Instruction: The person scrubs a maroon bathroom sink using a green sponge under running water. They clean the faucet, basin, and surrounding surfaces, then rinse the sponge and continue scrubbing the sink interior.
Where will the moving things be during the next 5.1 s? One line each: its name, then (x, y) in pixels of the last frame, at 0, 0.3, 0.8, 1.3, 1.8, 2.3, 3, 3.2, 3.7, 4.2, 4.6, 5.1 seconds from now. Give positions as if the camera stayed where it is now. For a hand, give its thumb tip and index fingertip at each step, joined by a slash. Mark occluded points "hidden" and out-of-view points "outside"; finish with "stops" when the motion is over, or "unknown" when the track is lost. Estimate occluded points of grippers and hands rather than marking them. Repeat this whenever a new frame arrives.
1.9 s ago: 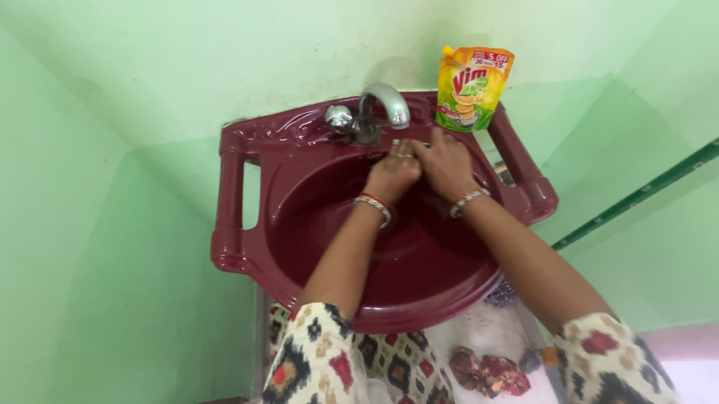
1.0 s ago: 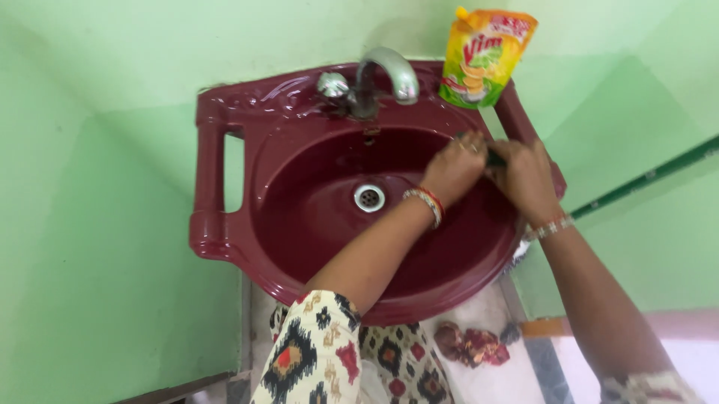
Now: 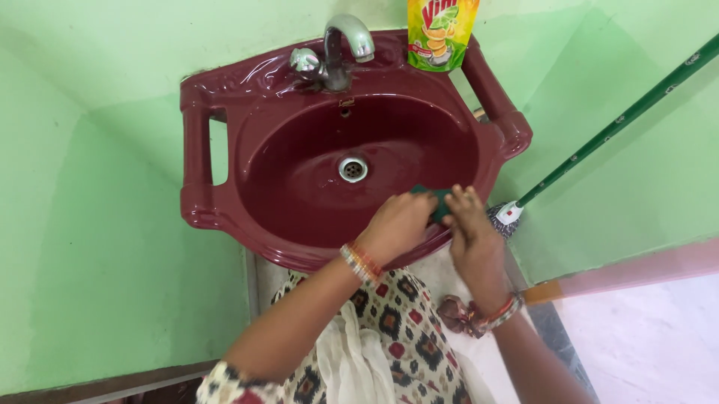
green and yellow sponge: (434, 203) (422, 211) (474, 144) (450, 200) (472, 181) (486, 143) (435, 224) (450, 206) (469, 137) (459, 185) (406, 230) (448, 216)
left hand: (428, 222)/(428, 214) (419, 232)/(429, 208) (480, 167)/(468, 148) (450, 225)/(446, 209) (479, 210)/(474, 185) (489, 170)/(480, 158) (429, 248)/(438, 226) (448, 229)/(451, 210) (497, 164)/(492, 161) (461, 216)/(456, 207) (400, 259)/(407, 235) (456, 244)/(444, 223)
right hand: (449, 219)/(449, 197) (450, 232)/(447, 217) (491, 159)/(491, 141) (469, 230)/(474, 218) (494, 206)/(500, 204) (500, 174)/(509, 164) (453, 252)/(461, 247) (476, 232)/(477, 223) (514, 171)/(515, 169) (482, 221)/(487, 215) (422, 262)/(432, 256) (467, 242)/(475, 239)

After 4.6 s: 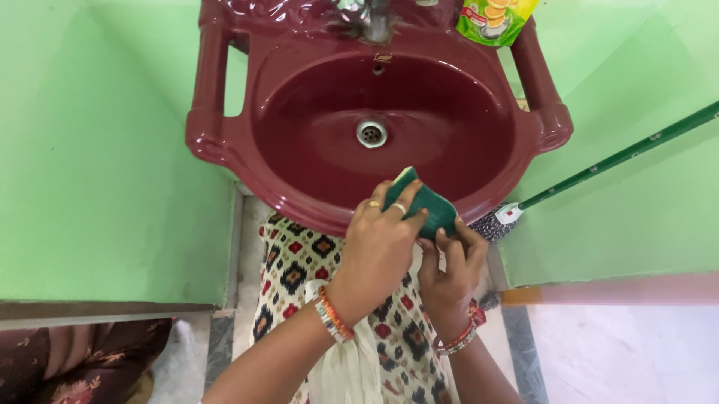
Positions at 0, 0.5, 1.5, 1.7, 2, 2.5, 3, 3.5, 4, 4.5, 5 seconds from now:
green and yellow sponge: (421, 204) (466, 198) (259, 207) (231, 211) (277, 217) (389, 221) (258, 213) (165, 174) (311, 230) (253, 210) (194, 167)
left hand: (411, 233)/(423, 210) (469, 228)/(460, 204) (253, 239)/(265, 214) (226, 244)/(239, 215) (274, 249)/(280, 224) (380, 248)/(388, 223) (251, 247)/(263, 222) (169, 203)/(174, 179) (296, 259)/(308, 239) (244, 236)/(255, 216) (196, 197)/(200, 177)
right hand: (429, 240)/(441, 236) (478, 228)/(488, 226) (283, 245)/(291, 235) (254, 247)/(264, 236) (302, 256)/(316, 249) (411, 254)/(408, 217) (288, 251)/(270, 214) (195, 218)/(180, 178) (330, 271)/(329, 236) (274, 253)/(270, 214) (208, 204)/(215, 178)

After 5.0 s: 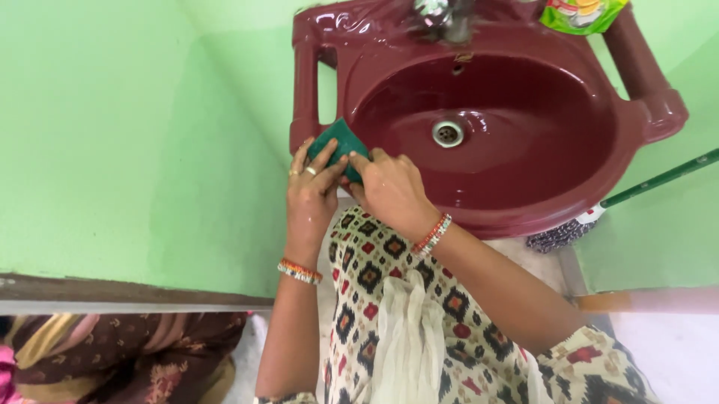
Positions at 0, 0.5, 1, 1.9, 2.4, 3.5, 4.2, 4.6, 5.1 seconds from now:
green and yellow sponge: (339, 148) (454, 171) (438, 151) (430, 23) (500, 31) outside (508, 8) (508, 2) (508, 2)
chrome tap knob: (430, 7) (430, 7) (430, 7) (430, 7) (430, 7) (430, 7) (430, 7) outside outside
left hand: (339, 177)/(346, 157) (453, 186)/(457, 182) (415, 161)/(412, 143) (417, 52)/(425, 28) (445, 64)/(464, 35) (439, 32)/(427, 23) (439, 10)/outside outside outside
right hand: (350, 183)/(356, 159) (474, 197)/(466, 189) (437, 170)/(424, 144) (439, 65)/(438, 35) (511, 65)/(506, 33) (511, 24)/(514, 8) (511, 50)/(510, 15) (526, 5)/(510, 5) (523, 7)/(514, 22)

